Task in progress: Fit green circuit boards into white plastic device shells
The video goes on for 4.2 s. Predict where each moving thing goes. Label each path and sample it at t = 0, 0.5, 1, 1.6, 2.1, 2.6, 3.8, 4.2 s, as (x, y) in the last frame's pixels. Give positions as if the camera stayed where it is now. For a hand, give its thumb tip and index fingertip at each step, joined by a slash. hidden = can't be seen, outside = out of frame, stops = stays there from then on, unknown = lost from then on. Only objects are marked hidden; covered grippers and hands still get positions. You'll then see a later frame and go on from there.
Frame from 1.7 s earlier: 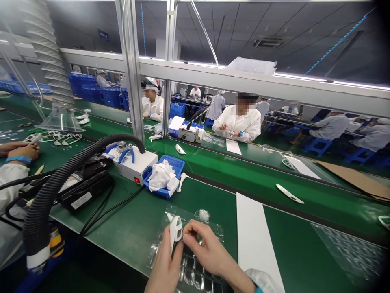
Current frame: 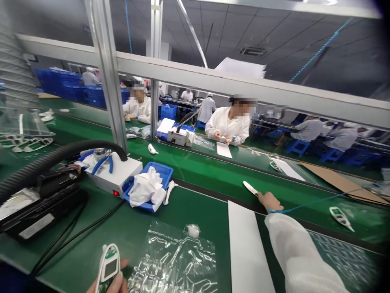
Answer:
white front cover with buttons: (252, 189) outside hidden outside outside outside hidden hidden
right hand: (259, 190)/(264, 192) (182, 257)/(178, 265) (165, 266)/(166, 276) outside outside outside outside outside

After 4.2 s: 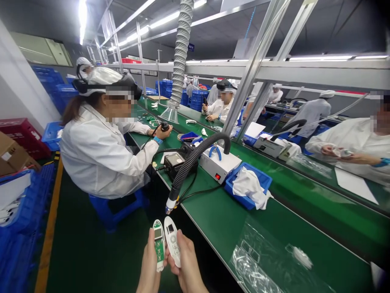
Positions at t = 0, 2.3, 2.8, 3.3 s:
right hand: (178, 226)/(168, 246) outside outside outside

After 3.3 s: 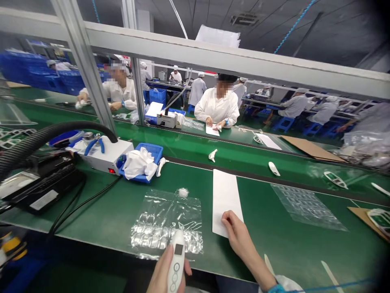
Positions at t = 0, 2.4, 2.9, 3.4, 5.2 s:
white device shell with green circuit board: (176, 263) (168, 134) stops
white front cover with buttons: (177, 261) (168, 134) stops
white device shell with green circuit board: (213, 155) (182, 147) (158, 188) (146, 194) (90, 272)
white front cover with buttons: (274, 169) (274, 169) (274, 169) (274, 169) (112, 266)
right hand: (224, 219)/(224, 227) (180, 149)/(184, 146) (167, 170)/(164, 178) (156, 196)/(152, 198) (153, 213)/(153, 219)

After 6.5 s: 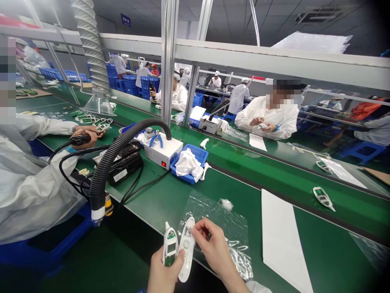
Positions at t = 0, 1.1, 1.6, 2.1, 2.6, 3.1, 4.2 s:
white device shell with green circuit board: (170, 247) (77, 264) (76, 258) (100, 276) (109, 279) (145, 267) (181, 256)
white front cover with buttons: (186, 249) (53, 258) (52, 260) (96, 270) (136, 279) (143, 271) (198, 259)
left hand: (185, 249)/(182, 257) (71, 249)/(90, 249) (70, 245)/(91, 245) (94, 258)/(115, 254) (108, 260)/(124, 251) (152, 261)/(153, 246) (190, 253)/(189, 239)
right hand: (193, 227)/(196, 235) (96, 227)/(91, 246) (96, 226)/(91, 244) unknown

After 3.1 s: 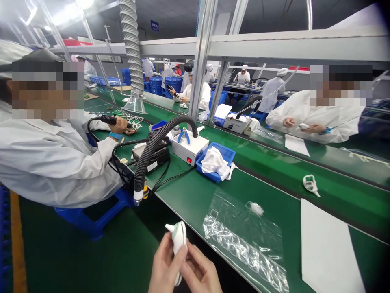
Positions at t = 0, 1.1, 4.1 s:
white device shell with green circuit board: (178, 247) (211, 246) (260, 286)
white front cover with buttons: (183, 247) (215, 246) (261, 285)
left hand: (185, 243)/(183, 231) (220, 245)/(217, 232) (255, 259)/(269, 280)
right hand: (180, 262)/(177, 241) (218, 265)/(209, 239) (333, 267)/(331, 273)

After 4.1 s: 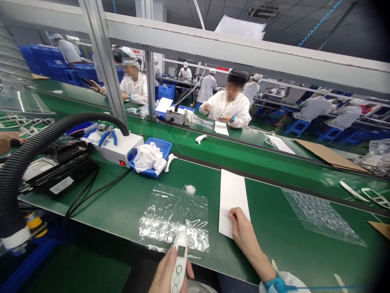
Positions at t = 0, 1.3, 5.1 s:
white device shell with green circuit board: (179, 264) (168, 265) (157, 172)
white front cover with buttons: (179, 263) (169, 265) (157, 172)
left hand: (173, 243)/(190, 252) (164, 241)/(180, 264) (148, 191)/(143, 180)
right hand: (232, 214)/(232, 219) (175, 240)/(177, 251) (146, 166)/(147, 156)

